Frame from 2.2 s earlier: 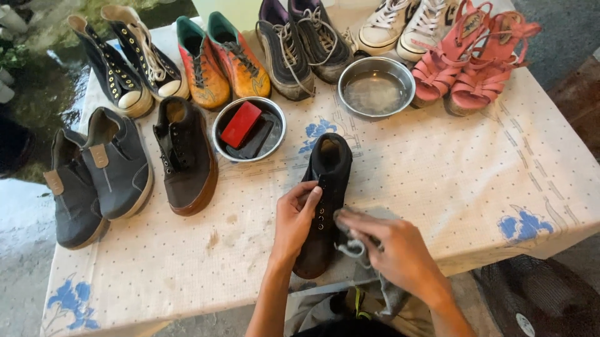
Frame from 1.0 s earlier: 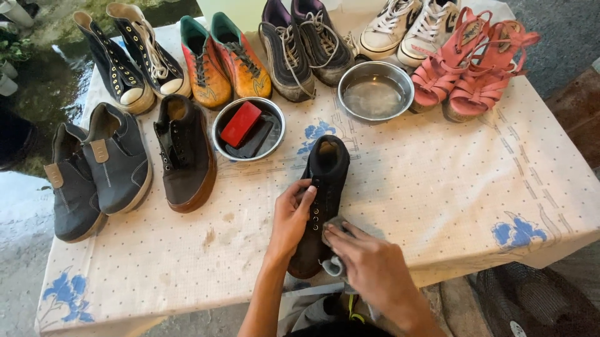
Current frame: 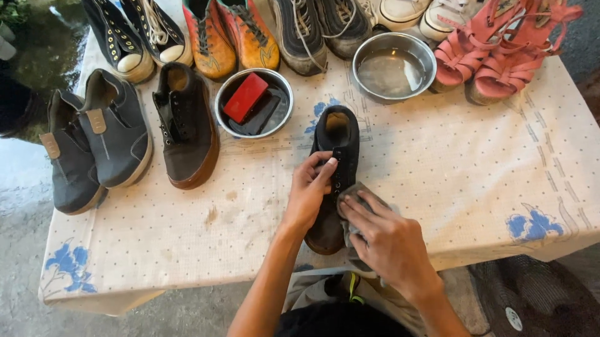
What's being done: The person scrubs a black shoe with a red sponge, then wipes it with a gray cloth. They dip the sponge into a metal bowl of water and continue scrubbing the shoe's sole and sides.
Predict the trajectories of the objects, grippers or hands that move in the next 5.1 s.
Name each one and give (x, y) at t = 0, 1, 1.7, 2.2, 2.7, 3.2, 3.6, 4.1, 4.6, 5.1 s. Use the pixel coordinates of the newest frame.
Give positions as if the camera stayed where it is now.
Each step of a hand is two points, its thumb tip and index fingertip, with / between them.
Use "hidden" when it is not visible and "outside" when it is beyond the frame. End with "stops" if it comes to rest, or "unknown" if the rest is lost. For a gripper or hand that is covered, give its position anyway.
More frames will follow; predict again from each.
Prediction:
black lace-up shoe with gum sole: (334, 178) (333, 181) (330, 181) (329, 181) (330, 180) (329, 179) (328, 178) (329, 179) (329, 178) (318, 181)
gray cloth: (359, 227) (351, 210) (346, 208) (361, 230) (350, 222) (349, 219) (345, 205) (362, 227) (353, 205) (382, 234)
left hand: (335, 160)/(337, 160) (333, 159)/(335, 161) (336, 168)/(344, 157) (331, 166)/(339, 155) (330, 163)/(339, 154) (330, 164)/(339, 153) (330, 163)/(337, 151) (329, 162)/(336, 150) (328, 162)/(335, 145) (309, 152)/(313, 133)
right hand: (353, 230)/(341, 205) (354, 212)/(338, 185) (349, 211)/(331, 192) (360, 221)/(337, 205) (352, 239)/(329, 229) (350, 223)/(336, 204) (348, 201)/(333, 183) (359, 229)/(338, 215) (344, 205)/(335, 194) (385, 209)/(370, 192)

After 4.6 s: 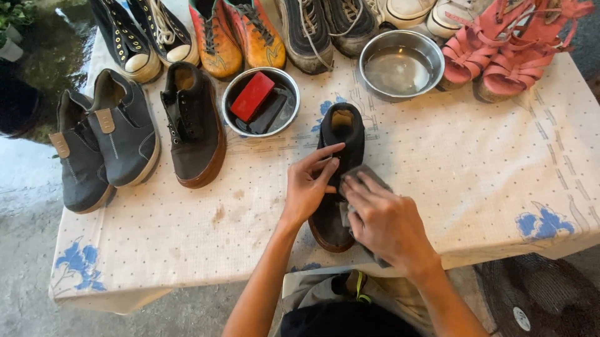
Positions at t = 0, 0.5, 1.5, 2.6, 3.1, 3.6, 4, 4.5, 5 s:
black lace-up shoe with gum sole: (337, 177) (326, 180) (323, 170) (310, 166) (311, 167) (314, 162) stops
gray cloth: (361, 204) (395, 235) (406, 215) (393, 197) (398, 192) (401, 189) (399, 184) (405, 185) (408, 184)
left hand: (336, 160)/(343, 143) (317, 151)/(321, 132) (323, 147)/(335, 132) (321, 136)/(331, 124) (318, 143)/(328, 130) (322, 135)/(333, 123) stops
right hand: (352, 204)/(343, 193) (394, 208)/(379, 191) (401, 182)/(394, 160) (378, 166)/(361, 153) (393, 153)/(372, 141) (389, 148)/(377, 137) (374, 146)/(364, 133) (385, 135)/(381, 124) (387, 139)/(381, 134)

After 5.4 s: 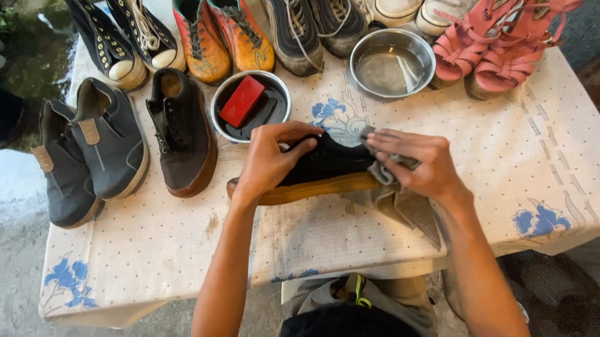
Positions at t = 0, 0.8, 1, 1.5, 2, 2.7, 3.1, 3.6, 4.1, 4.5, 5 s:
black lace-up shoe with gum sole: (307, 169) (316, 175) (331, 166) (366, 178) (334, 181) (339, 197) (343, 193) (343, 202) (347, 216) (344, 219) (329, 213)
gray cloth: (399, 190) (428, 185) (431, 172) stops
left hand: (315, 138)/(324, 126) (274, 171)/(273, 167) (265, 161)/(257, 153) (283, 199)/(329, 176) (340, 217)/(306, 244) (328, 198)/(308, 235) (332, 206)/(348, 203) (318, 222)/(349, 193) (335, 227)/(330, 252) (331, 237)/(320, 261) (309, 231)/(309, 255)
right hand: (373, 153)/(367, 145) (415, 149)/(415, 135) (428, 170)/(407, 121) (358, 226)/(407, 149) (345, 249)/(365, 190) (342, 255)/(358, 187) (345, 250)/(358, 170) (337, 264)/(346, 185) (377, 300)/(349, 207) (265, 115)/(233, 95) (231, 104)/(251, 100)

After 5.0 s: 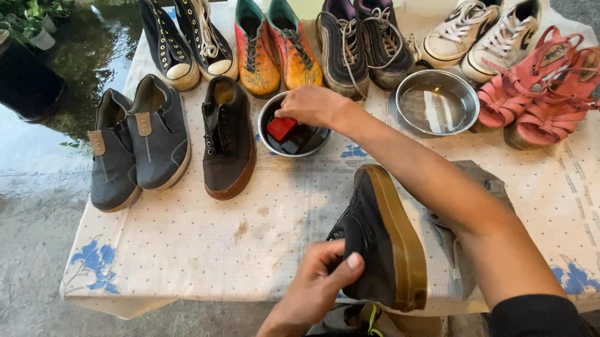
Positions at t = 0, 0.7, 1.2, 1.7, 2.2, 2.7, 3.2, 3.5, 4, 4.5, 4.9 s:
black lace-up shoe with gum sole: (382, 240) (383, 240) (389, 245) (391, 245) (383, 241) (382, 243) (382, 242) (386, 239) (392, 240) stops
red scrubbing brush (sponge): (284, 124) (284, 123) (282, 110) (285, 107) (288, 103) (282, 98) (280, 75) (290, 95) (296, 107) (290, 102) (292, 95)
left hand: (362, 254)/(355, 278) (362, 253)/(347, 278) (370, 261)/(352, 285) (372, 258)/(354, 285) (358, 263)/(341, 234) (359, 260)/(372, 244) (354, 264)/(369, 242) (357, 263)/(371, 242) (362, 261)/(375, 243) stops
right hand: (280, 118)/(301, 117) (274, 115)/(298, 122) (301, 111)/(289, 106) (302, 114)/(288, 102) (303, 112)/(292, 103) (296, 112)/(278, 84) (292, 87)/(278, 47) (298, 106)/(282, 71) (303, 112)/(283, 83) (302, 113)/(285, 90) (307, 112)/(287, 94)

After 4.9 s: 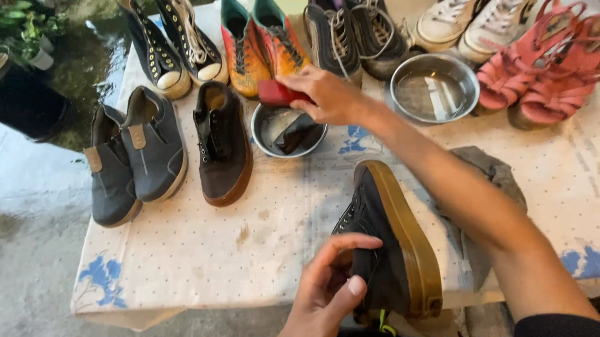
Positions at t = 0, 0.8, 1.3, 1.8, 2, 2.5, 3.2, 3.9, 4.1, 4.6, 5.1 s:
black lace-up shoe with gum sole: (394, 242) (389, 237) (391, 239) (395, 241) (397, 238) (396, 242) (405, 244) (405, 250) (403, 245) (399, 241) (396, 236)
red scrubbing brush (sponge): (282, 93) (286, 96) (282, 82) (284, 109) (284, 100) (285, 102) (292, 96) (287, 108) (285, 104) (299, 73) (296, 102)
left hand: (362, 264)/(378, 243) (355, 271)/(374, 242) (359, 269)/(377, 243) (363, 263)/(380, 245) (367, 261)/(384, 246) (364, 261)/(380, 244) (370, 263)/(390, 240) (369, 268)/(389, 235) (365, 261)/(389, 234) (353, 265)/(368, 223) (332, 249)/(361, 215)
right hand: (299, 109)/(277, 92) (299, 105)/(274, 86) (299, 92)/(270, 71) (307, 95)/(266, 84) (301, 96)/(266, 78) (309, 103)/(273, 84) (306, 109)/(279, 83) (297, 108)/(265, 84) (302, 113)/(272, 100) (313, 93)/(289, 69) (314, 100)/(282, 84)

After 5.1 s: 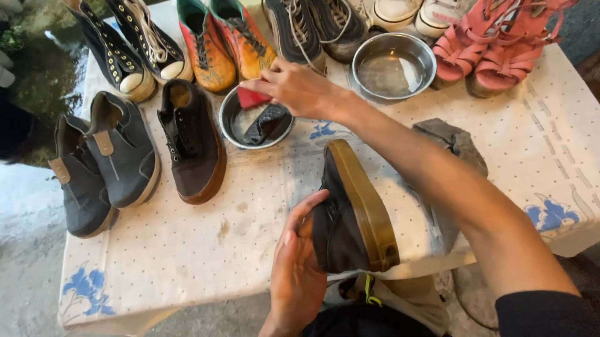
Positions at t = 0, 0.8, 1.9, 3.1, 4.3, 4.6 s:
black lace-up shoe with gum sole: (353, 209) (352, 209) (348, 212) (350, 213) (360, 150) (362, 124)
red scrubbing brush (sponge): (257, 95) (263, 82) (388, 61) (406, 25) (411, 30) (413, 31)
left hand: (293, 227)/(322, 194) (290, 228)/(323, 195) (282, 230)/(319, 194) (284, 231)/(321, 194) (316, 149)/(323, 127) (326, 136)/(320, 114)
right hand: (274, 91)/(239, 78) (276, 97)/(246, 67) (396, 79)/(385, 35) (404, 49)/(409, 3) (403, 46)/(420, 17) (405, 47)/(427, 17)

